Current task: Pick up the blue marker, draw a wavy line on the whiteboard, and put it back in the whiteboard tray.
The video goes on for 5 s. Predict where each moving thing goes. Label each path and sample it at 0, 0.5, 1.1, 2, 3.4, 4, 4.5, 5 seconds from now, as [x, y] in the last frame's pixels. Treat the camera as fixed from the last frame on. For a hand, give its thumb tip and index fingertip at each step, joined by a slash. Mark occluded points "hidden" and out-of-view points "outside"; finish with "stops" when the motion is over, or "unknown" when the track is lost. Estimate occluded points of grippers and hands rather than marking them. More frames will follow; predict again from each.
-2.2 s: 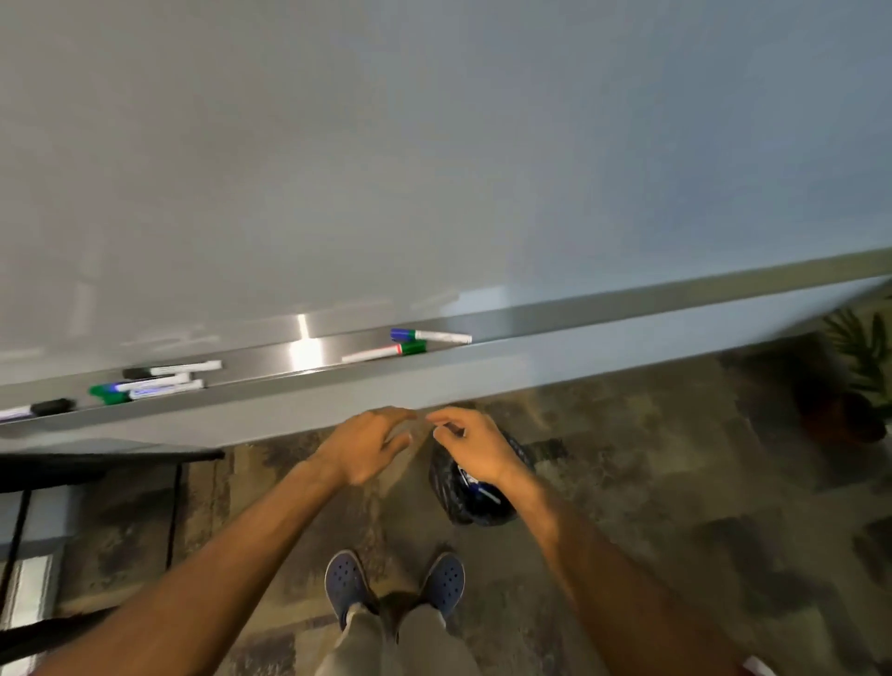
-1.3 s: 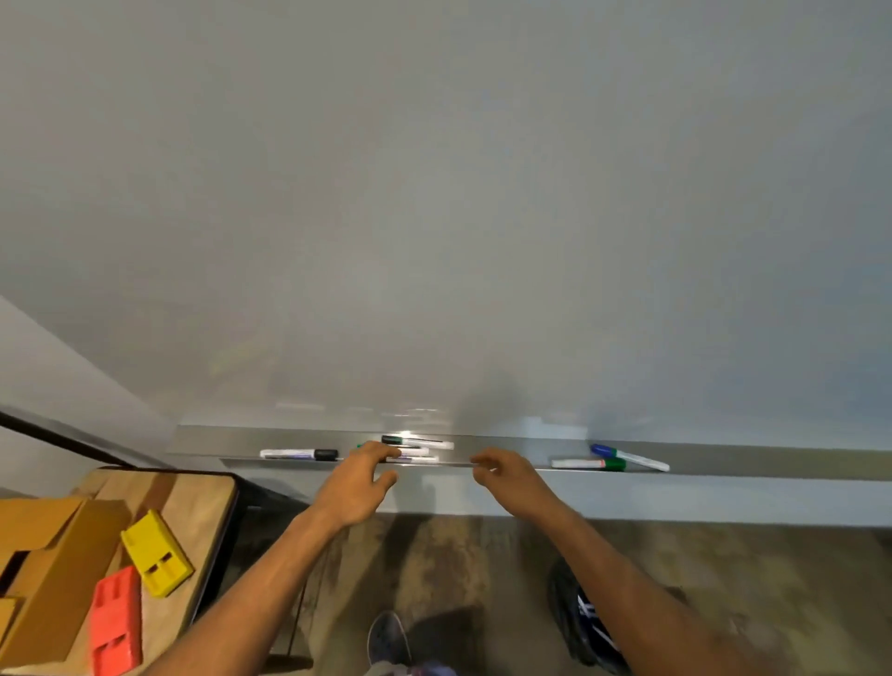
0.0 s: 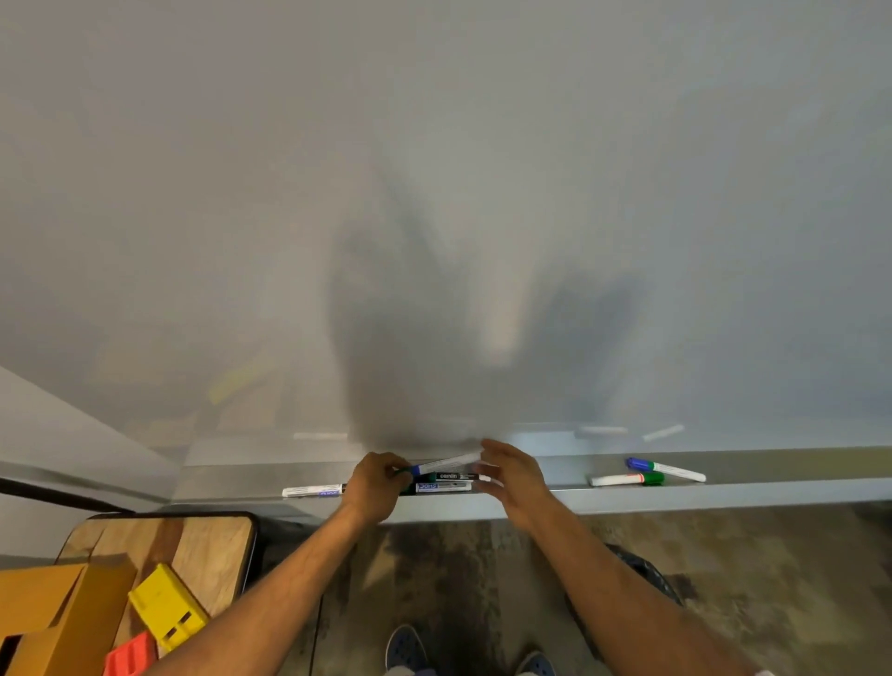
blue marker with green cap: [445, 464] [552, 448] [849, 247] outside outside hidden outside outside
left hand: [406, 472]/[410, 469] [516, 459]/[526, 464] [857, 267]/[831, 310] unknown
right hand: [482, 458]/[478, 448] [544, 454]/[533, 454] outside/[853, 256] unknown

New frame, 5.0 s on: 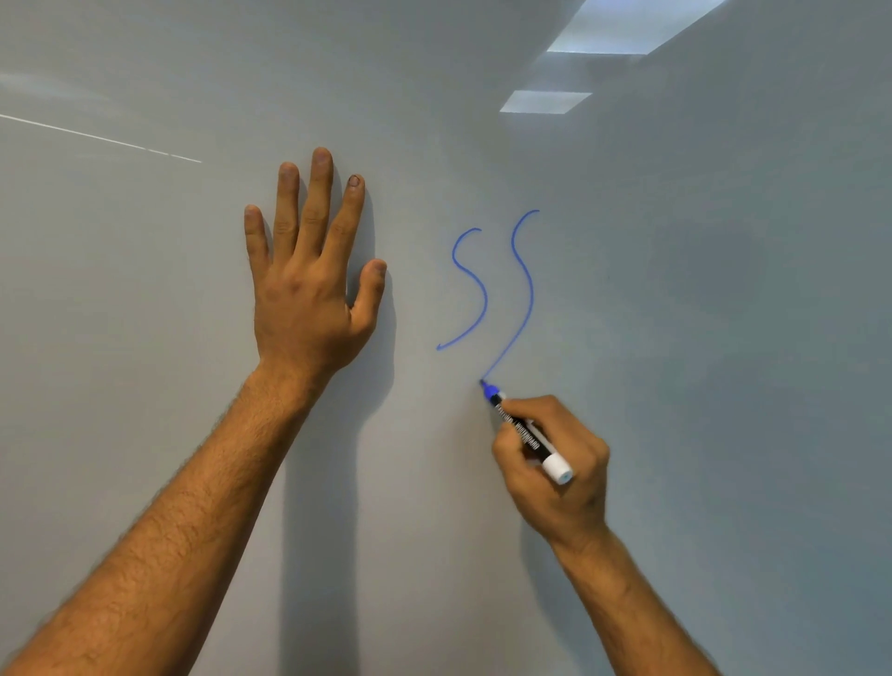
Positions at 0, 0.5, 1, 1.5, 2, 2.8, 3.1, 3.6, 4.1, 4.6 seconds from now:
blue marker with green cap: [527, 433] [629, 289] [604, 301] [548, 452] [587, 429] [565, 506] [559, 524] [516, 568] [415, 605] outside
left hand: [372, 255]/[343, 174] [370, 256]/[343, 175] [371, 256]/[342, 176] [342, 277]/[345, 174] [362, 352]/[420, 313] [532, 519]/[517, 431] [551, 541]/[538, 506] [519, 564]/[504, 556] [413, 607]/[401, 615] outside
right hand: [519, 423]/[509, 413] [613, 287]/[635, 245] [590, 300]/[600, 266] [542, 442]/[534, 418] [571, 427]/[557, 407] [574, 483]/[559, 492] [562, 503]/[558, 494] [520, 542]/[510, 552] [424, 586]/[410, 595] outside

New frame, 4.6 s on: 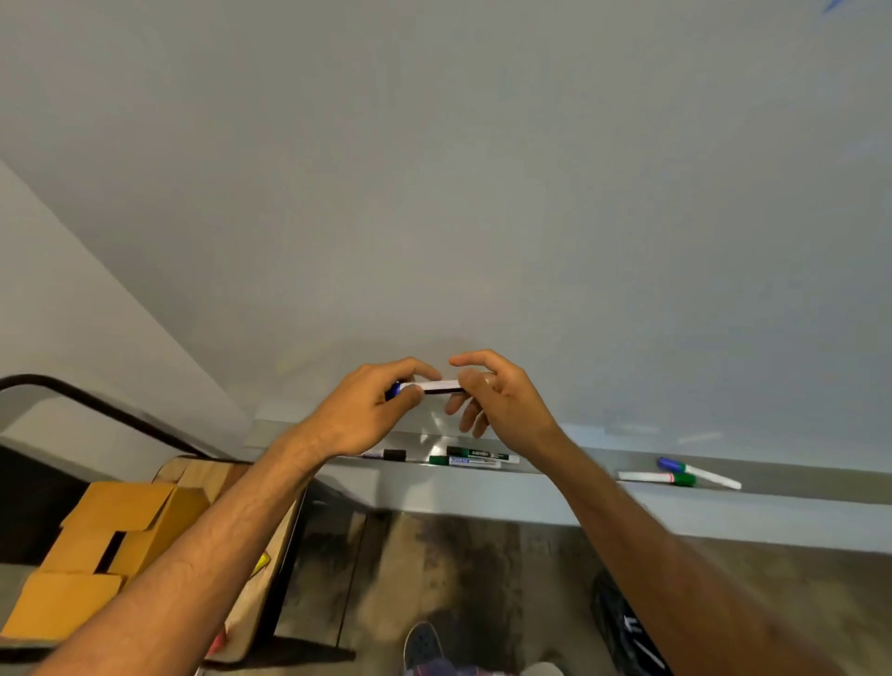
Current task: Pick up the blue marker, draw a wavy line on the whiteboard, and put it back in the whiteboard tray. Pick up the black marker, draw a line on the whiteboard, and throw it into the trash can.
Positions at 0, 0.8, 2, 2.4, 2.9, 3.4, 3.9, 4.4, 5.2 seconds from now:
blue marker with green cap: [436, 386] [331, 437] [365, 450] [365, 451] [359, 455] [359, 455] hidden hidden hidden
black marker with white barrel: [375, 453] [368, 455] [463, 449] [473, 443] [504, 406] [705, 369] outside outside hidden
left hand: [423, 383]/[440, 376] [314, 450]/[328, 439] [340, 445]/[363, 439] [355, 447]/[371, 441] [508, 422]/[520, 408] [713, 397]/[726, 404] outside outside outside
right hand: [465, 370]/[451, 364] [394, 460]/[393, 454] [499, 447]/[492, 449] [513, 449]/[504, 449] [546, 432]/[531, 434] [744, 389]/[711, 402] outside outside unknown

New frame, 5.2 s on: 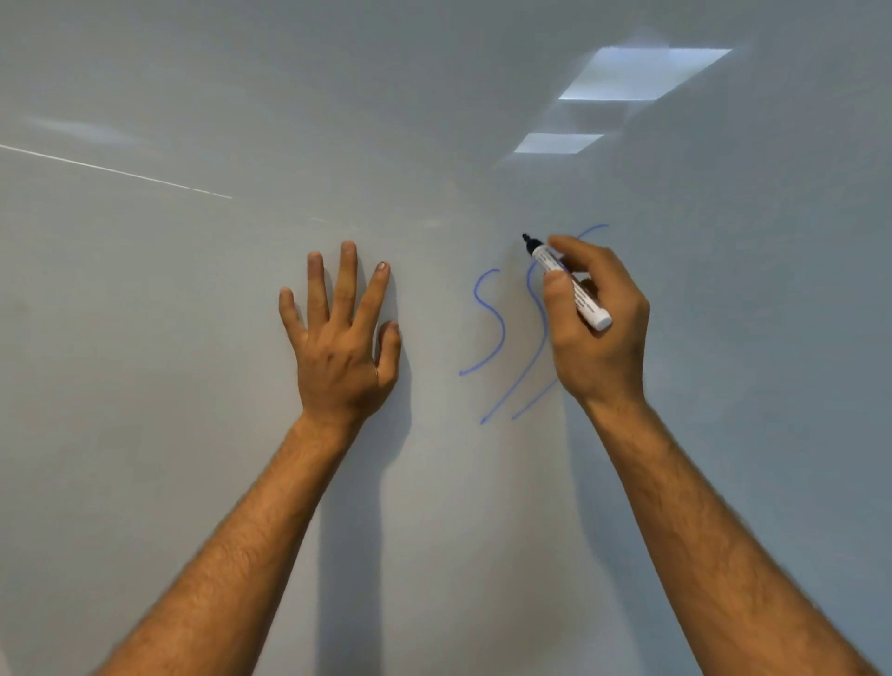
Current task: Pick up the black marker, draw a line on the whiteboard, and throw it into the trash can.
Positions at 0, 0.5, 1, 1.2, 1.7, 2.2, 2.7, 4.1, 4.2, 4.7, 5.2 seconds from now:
black marker with white barrel: [567, 282] [533, 350] [491, 463] [509, 384] [476, 256] [515, 407] [484, 435] [452, 483] [456, 476] [491, 464] [433, 513]
left hand: [386, 318]/[373, 261] [387, 320]/[374, 263] [385, 319]/[372, 264] [384, 322]/[365, 260] [398, 328]/[370, 264] [396, 332]/[370, 265] [396, 331]/[371, 264] [378, 327]/[362, 263] [374, 327]/[362, 263] [327, 336]/[361, 302] [325, 487]/[327, 434]
right hand: [559, 271]/[553, 246] [529, 345]/[520, 324] [482, 447]/[470, 433] [500, 376]/[497, 349] [463, 261]/[468, 227] [514, 388]/[509, 392] [483, 403]/[477, 403] [451, 471]/[444, 472] [452, 465]/[445, 466] [483, 456]/[470, 453] [432, 511]/[420, 501]

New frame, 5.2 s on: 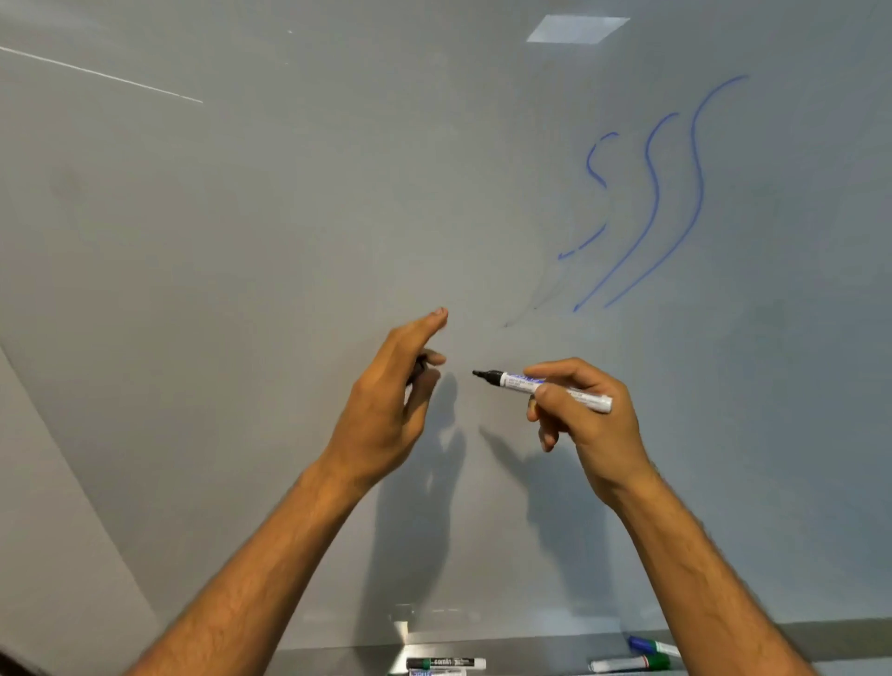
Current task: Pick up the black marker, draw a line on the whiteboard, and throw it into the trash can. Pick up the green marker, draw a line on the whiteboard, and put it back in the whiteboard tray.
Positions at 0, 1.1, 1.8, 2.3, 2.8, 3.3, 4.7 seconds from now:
black marker with white barrel: [544, 390] [504, 446] [672, 534] [743, 638] outside outside hidden
left hand: [431, 369]/[439, 312] [467, 440]/[484, 391] [669, 539]/[654, 516] [751, 659]/[737, 626] outside outside outside
right hand: [542, 389]/[529, 380] [513, 456]/[516, 445] [674, 539]/[669, 530] [752, 632]/[745, 637] outside outside outside

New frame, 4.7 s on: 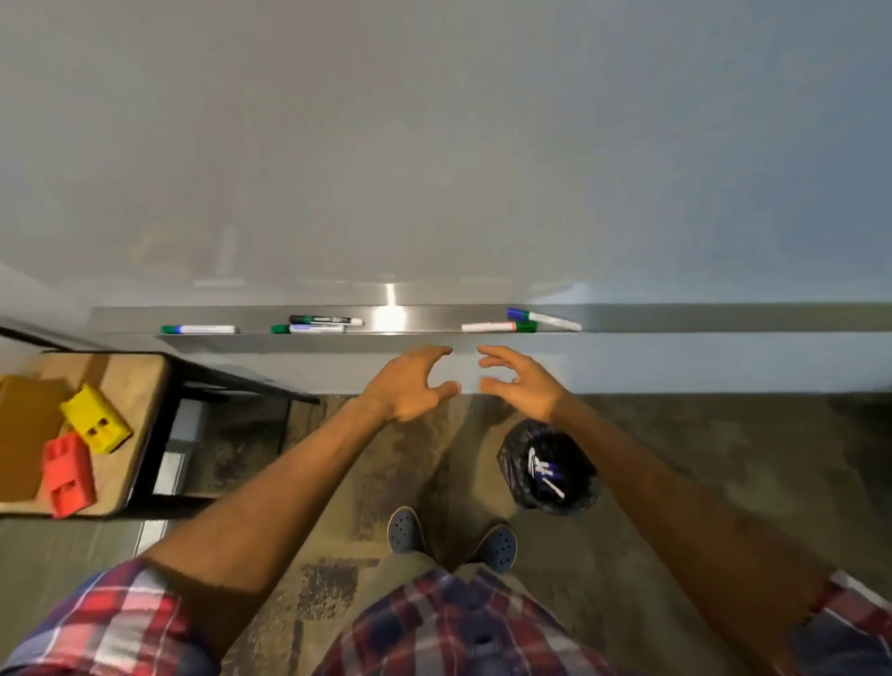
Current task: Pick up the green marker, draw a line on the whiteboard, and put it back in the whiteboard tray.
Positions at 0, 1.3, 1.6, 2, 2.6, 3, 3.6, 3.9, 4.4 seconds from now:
green marker with black label and black cap: [326, 319] [326, 319] [326, 319] [319, 304] [357, 188] outside hidden hidden hidden
left hand: [455, 381]/[443, 345] [276, 331]/[276, 307] [281, 334]/[283, 309] [270, 307]/[277, 297] [307, 215]/[322, 188] outside/[326, 2] unknown
right hand: [476, 384]/[474, 353] [329, 335]/[351, 315] [327, 336]/[351, 320] [349, 303]/[352, 289] [337, 169]/[324, 173] outside unknown

